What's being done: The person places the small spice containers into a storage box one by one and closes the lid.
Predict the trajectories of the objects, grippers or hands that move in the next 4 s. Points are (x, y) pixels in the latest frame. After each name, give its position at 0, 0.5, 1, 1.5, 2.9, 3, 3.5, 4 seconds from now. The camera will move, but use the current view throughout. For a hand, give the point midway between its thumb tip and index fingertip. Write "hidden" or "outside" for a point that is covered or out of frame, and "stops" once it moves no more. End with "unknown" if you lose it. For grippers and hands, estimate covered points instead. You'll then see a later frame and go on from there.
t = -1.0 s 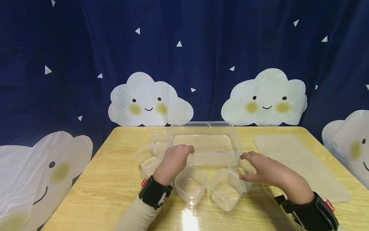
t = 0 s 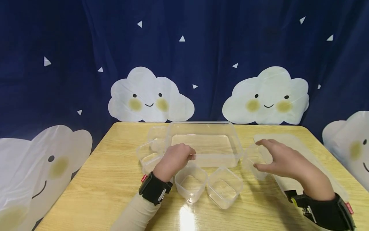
small clear spice container: (257, 161) (250, 138) (226, 135) (221, 138) stops
right hand: (254, 155) (246, 131) (225, 129) (221, 133) (228, 138) stops

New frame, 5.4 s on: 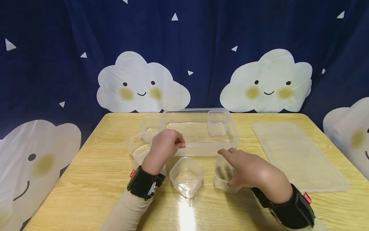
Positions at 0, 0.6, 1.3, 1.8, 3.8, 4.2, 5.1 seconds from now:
small clear spice container: (228, 174) (228, 169) (227, 167) (239, 139) (220, 140) stops
right hand: (224, 169) (221, 165) (221, 162) (235, 133) (224, 143) stops

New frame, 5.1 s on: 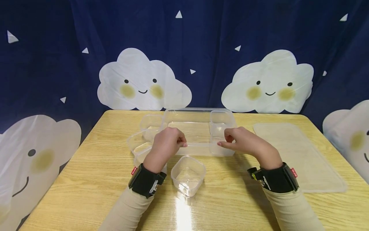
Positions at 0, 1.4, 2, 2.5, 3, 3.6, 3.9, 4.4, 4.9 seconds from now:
large clear plastic storage box: (200, 132) (208, 131) (211, 132) (211, 133) stops
small clear spice container: (223, 141) (235, 141) stops
small clear spice container: (188, 176) (188, 176) (188, 176) (188, 176) (188, 176) (188, 177) (195, 179) (196, 178) (206, 165)
right hand: (225, 144) (240, 146) (243, 147) (244, 147) (207, 149) (191, 176) (196, 179) (199, 179) (208, 166)

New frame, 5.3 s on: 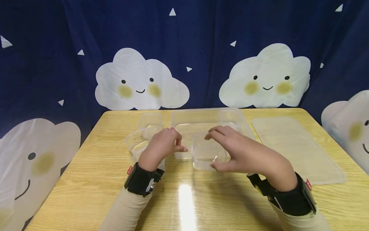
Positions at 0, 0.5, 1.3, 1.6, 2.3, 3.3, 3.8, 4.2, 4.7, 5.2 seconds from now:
small clear spice container: (209, 151) (210, 130) (209, 133) (209, 136) (209, 142) (209, 144) (210, 144) (204, 144) stops
left hand: (184, 151) (183, 153) (182, 153) (183, 153) (182, 153) (182, 153) (183, 153) (182, 153) (177, 153) (173, 151)
right hand: (211, 152) (213, 136) (214, 146) (216, 147) (218, 149) (214, 149) (214, 150) (230, 117) (237, 116) (234, 115)

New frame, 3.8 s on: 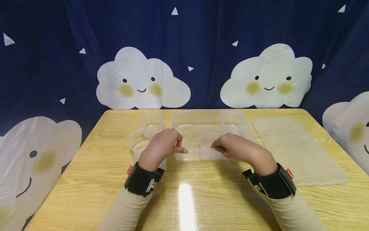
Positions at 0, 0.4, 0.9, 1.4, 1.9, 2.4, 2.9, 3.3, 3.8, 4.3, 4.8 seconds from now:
large clear plastic storage box: (212, 135) (212, 134) (209, 135) (204, 135) stops
small clear spice container: hidden (150, 162) (150, 162) (150, 162) (150, 163) (152, 162) (153, 166) (156, 169) (156, 169) (158, 155) (169, 133)
left hand: (184, 153) (184, 152) (178, 153) (174, 150) (159, 154) (158, 159) (159, 165) (167, 164) (165, 166) (167, 153) (177, 129)
right hand: (215, 150) (232, 117) (238, 117) (235, 115) stops

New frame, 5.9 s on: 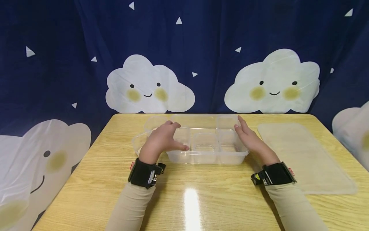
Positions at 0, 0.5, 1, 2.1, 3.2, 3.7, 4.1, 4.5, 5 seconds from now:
left hand: (186, 138) (186, 140) (182, 142) (181, 141) (173, 139) (170, 137) (161, 132) (151, 138) (151, 138)

